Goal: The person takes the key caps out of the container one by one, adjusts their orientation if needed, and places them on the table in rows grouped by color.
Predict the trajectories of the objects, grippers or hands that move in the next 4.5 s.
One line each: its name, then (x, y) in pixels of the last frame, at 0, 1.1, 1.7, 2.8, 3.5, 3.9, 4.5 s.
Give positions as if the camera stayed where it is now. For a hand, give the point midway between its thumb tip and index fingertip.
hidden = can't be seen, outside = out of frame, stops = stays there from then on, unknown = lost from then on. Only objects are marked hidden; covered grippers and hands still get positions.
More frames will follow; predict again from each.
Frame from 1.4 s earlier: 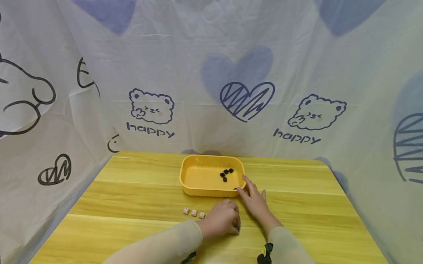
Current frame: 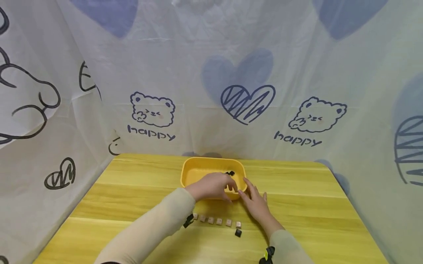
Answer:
black key cap: hidden hidden hidden (227, 190) (230, 207) (229, 219) (229, 229)
left hand: (231, 193) (229, 189) (224, 192) (227, 190) (230, 205) (227, 216) (228, 226)

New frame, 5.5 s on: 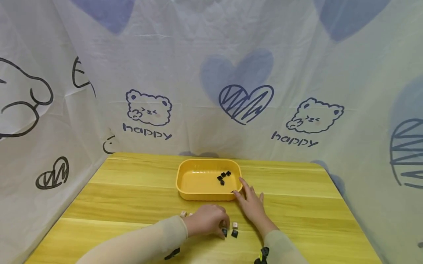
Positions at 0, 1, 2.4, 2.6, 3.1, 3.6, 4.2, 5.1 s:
black key cap: (222, 183) hidden (222, 183) (223, 183) (224, 183) (223, 184) (220, 183) (216, 193)
left hand: (225, 228) (222, 193) (222, 181) (223, 182) (222, 182) (222, 183) (217, 182) (215, 192)

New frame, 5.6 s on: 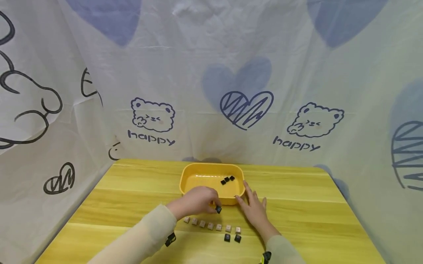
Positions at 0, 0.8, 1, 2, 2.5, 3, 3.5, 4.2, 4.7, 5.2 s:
black key cap: (219, 209) (218, 229) (218, 231) (217, 234) stops
left hand: (216, 205) (216, 225) (216, 227) (217, 231) (217, 229) (218, 208) (217, 185) (222, 178) (222, 181) (221, 183)

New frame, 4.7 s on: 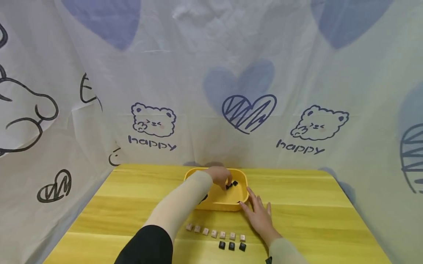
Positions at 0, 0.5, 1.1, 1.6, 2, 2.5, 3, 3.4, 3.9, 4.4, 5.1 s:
black key cap: (227, 187) (226, 189) (223, 190) (220, 185) (220, 186) (219, 191) (217, 210) (211, 224) (212, 236) (212, 241) (212, 242)
left hand: (225, 186) (224, 188) (221, 189) (219, 184) (219, 185) (219, 190) (217, 207) (210, 221) (210, 232) (212, 238) (212, 237)

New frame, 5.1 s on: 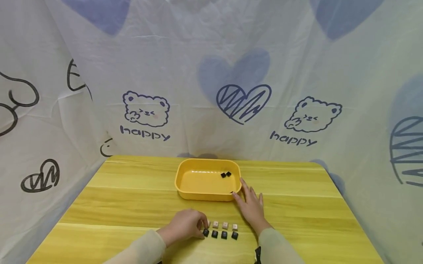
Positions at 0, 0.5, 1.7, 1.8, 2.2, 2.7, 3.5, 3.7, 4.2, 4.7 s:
black key cap: (223, 175) (223, 175) (223, 175) (223, 175) (223, 175) (223, 176) (222, 183) (221, 184) (217, 184) (211, 182)
left hand: (205, 228) (208, 209) (217, 175) (219, 176) (223, 175) (223, 176) (221, 183) (219, 184) (216, 184) (211, 183)

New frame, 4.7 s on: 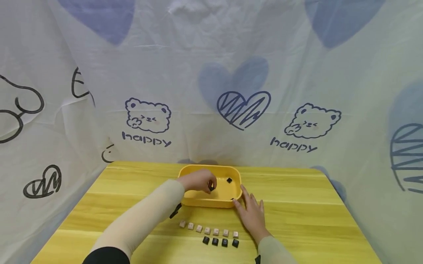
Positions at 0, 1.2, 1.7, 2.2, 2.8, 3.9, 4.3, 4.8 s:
black key cap: (211, 188) (200, 211) (199, 228) (198, 234) (197, 236) stops
left hand: (212, 188) (201, 209) (199, 225) (197, 231) (196, 233) (212, 192) (222, 194) (229, 196)

